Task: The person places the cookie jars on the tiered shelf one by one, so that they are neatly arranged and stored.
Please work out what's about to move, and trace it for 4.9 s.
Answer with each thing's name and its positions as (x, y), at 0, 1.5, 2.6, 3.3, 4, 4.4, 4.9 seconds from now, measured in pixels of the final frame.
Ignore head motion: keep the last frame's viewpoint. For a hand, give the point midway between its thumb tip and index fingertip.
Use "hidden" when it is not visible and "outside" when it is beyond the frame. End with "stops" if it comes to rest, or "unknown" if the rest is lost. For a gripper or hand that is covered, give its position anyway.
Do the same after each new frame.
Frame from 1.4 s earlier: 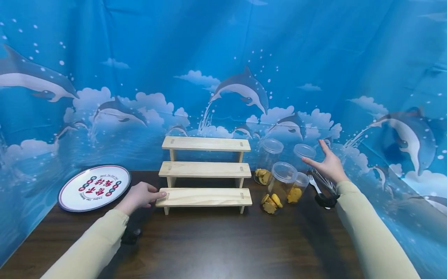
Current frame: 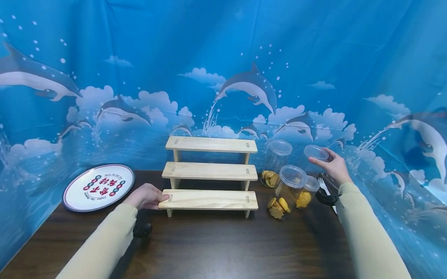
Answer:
tall clear jar with brown and yellow cookies: (309, 163) (314, 124) (233, 105) (199, 118) stops
right hand: (314, 153) (325, 101) (235, 80) (199, 92) (197, 90) (214, 89) (243, 93)

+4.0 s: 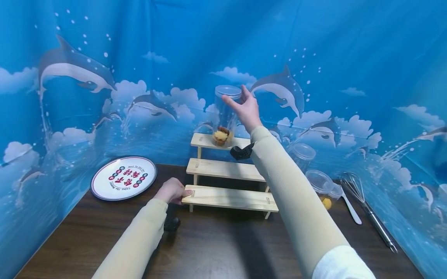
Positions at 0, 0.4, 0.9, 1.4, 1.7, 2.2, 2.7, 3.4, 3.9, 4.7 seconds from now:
tall clear jar with pale cookies: (298, 161) (298, 161) (298, 161) (298, 161) (298, 161) (298, 161) (298, 161) (307, 164) (304, 163) (317, 152)
right hand: (229, 90) (246, 89) (275, 95) (309, 111) (329, 122) (333, 139) (314, 148) (304, 151) (303, 154) (315, 141)

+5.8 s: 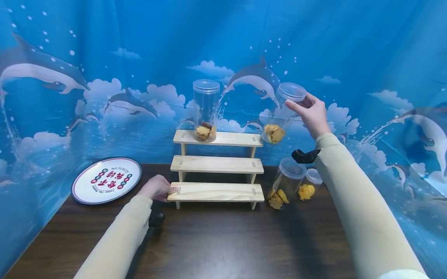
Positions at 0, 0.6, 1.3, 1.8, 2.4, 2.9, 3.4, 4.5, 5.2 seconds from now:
tall clear jar with pale cookies: (282, 113) (249, 112) (240, 114) stops
right hand: (285, 97) (250, 93) (242, 95) (241, 94) (260, 99) (277, 124) (293, 146) (291, 166) (292, 163)

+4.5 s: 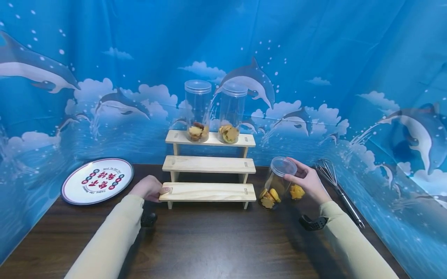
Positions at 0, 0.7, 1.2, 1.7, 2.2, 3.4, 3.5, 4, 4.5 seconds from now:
large clear jar with golden cookies: (277, 183) (277, 180) (282, 176) (286, 167) (281, 158) (227, 145) (221, 145) (205, 143) (199, 142)
right hand: (282, 166) (283, 163) (289, 157) (296, 148) (293, 137) (232, 120) (226, 120) (206, 119) (199, 116)

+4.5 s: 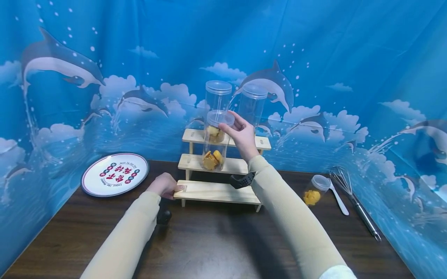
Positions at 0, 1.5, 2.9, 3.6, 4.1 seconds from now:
right hand: (219, 116) (251, 132) (331, 175) (325, 184) (321, 182)

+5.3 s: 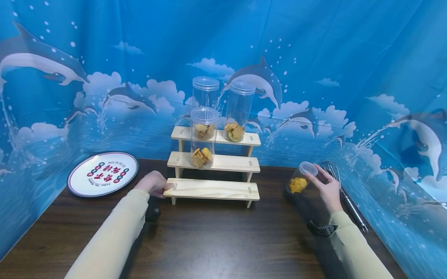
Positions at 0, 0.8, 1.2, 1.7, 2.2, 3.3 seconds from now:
small clear jar with yellow cookies: (302, 178) (283, 158) (269, 154) (252, 150) (240, 150) (237, 149)
right hand: (306, 169) (289, 148) (273, 141) (256, 137) (243, 137) (238, 137)

